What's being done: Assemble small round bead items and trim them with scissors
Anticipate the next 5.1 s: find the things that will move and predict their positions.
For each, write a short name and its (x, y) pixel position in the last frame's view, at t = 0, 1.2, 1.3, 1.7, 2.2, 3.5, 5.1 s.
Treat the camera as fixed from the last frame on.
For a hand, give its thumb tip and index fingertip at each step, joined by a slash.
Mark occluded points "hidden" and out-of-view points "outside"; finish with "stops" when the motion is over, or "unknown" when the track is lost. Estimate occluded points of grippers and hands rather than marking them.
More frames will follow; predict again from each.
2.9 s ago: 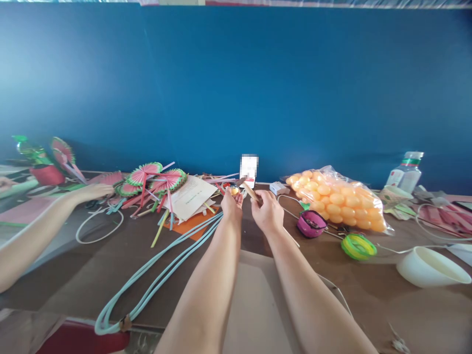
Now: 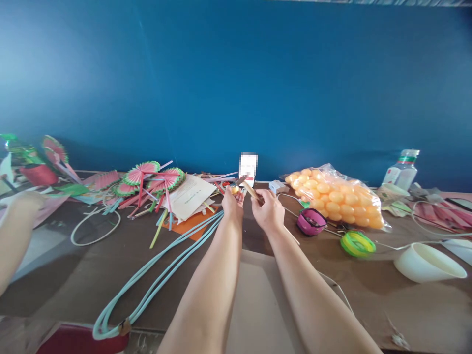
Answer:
small yellow bead with metal fitting: (235, 191) (236, 192) (234, 191) (236, 192) (233, 191) (257, 186) (256, 183)
wooden-handled hammer: (263, 206) (264, 207) (264, 206) (265, 207) (271, 211) (264, 218) (264, 218)
left hand: (228, 186)/(232, 186) (227, 186)/(231, 187) (227, 186)/(232, 188) (227, 187)/(232, 188) (225, 187)/(231, 189) (254, 180)/(256, 182) (261, 187)/(252, 177)
right hand: (255, 199)/(254, 193) (255, 200)/(253, 194) (255, 199)/(254, 193) (255, 201)/(253, 195) (258, 204)/(257, 199) (262, 189)/(259, 182) (267, 185)/(261, 181)

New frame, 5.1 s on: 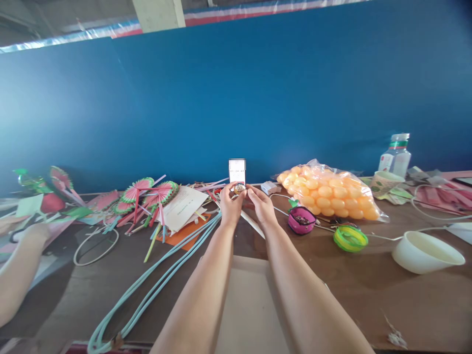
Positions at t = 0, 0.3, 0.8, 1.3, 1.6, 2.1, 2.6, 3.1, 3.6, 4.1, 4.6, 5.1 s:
left hand: (245, 191)/(236, 183) (252, 194)/(244, 182) (245, 187)/(245, 187) (248, 191)/(246, 182) (241, 187)/(241, 182) (242, 187)/(244, 186) (234, 187)/(236, 187) (234, 187)/(236, 187) (235, 187)/(237, 188) (235, 188)/(237, 188) (236, 188)/(238, 189) (239, 186)/(240, 186)
right hand: (248, 189)/(245, 185) (248, 189)/(250, 182) (246, 195)/(249, 180) (250, 188)/(247, 183) (251, 189)/(246, 185) (252, 188)/(249, 187) (264, 185)/(263, 186) (302, 221)/(300, 217) (303, 216)/(302, 217) (301, 219)/(299, 221) (302, 215)/(301, 217) (255, 183)/(259, 183)

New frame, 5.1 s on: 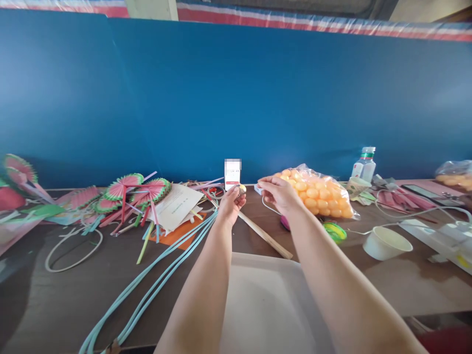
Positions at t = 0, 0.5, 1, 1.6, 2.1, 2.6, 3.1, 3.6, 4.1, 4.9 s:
right hand: (257, 183)/(260, 183) (246, 190)/(247, 190) (247, 191)/(248, 190) (247, 191)/(249, 192) stops

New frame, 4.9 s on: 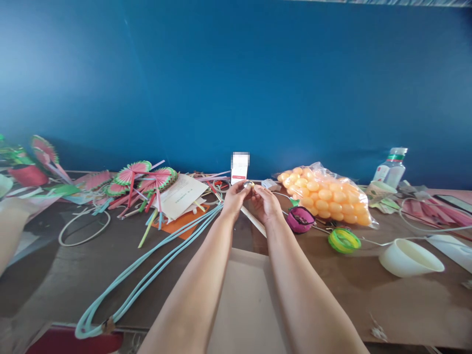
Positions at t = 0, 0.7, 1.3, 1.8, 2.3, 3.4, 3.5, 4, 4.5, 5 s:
small yellow bead with metal fitting: (250, 185) (250, 186) (249, 186) (249, 188) (249, 188) (252, 187) (252, 187) (254, 187) (251, 187) (238, 188)
left hand: (253, 184)/(250, 182) (253, 184)/(249, 182) (253, 186)/(249, 182) (253, 188)/(249, 184) (253, 189)/(249, 185) (253, 185)/(253, 184) (253, 185)/(253, 185) (253, 185)/(253, 184) (252, 185)/(251, 184) (236, 179)/(236, 185)
right hand: (253, 186)/(258, 188) (253, 186)/(257, 187) (252, 187)/(257, 188) (251, 189)/(257, 191) (251, 190)/(257, 191) (254, 185)/(259, 191) (254, 185)/(259, 191) (256, 182)/(258, 191) (251, 185)/(254, 189) (242, 211)/(248, 207)

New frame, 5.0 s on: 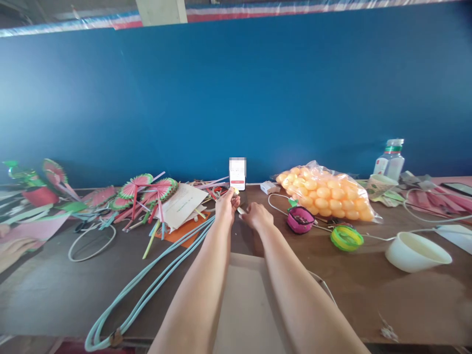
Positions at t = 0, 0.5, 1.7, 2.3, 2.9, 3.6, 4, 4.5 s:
wooden-handled hammer: (252, 220) (261, 214) stops
left hand: (233, 185)/(233, 190) (221, 191)/(223, 192) (227, 191)/(227, 192) stops
right hand: (242, 216)/(247, 211) (248, 203)/(251, 199) (248, 199)/(247, 193) stops

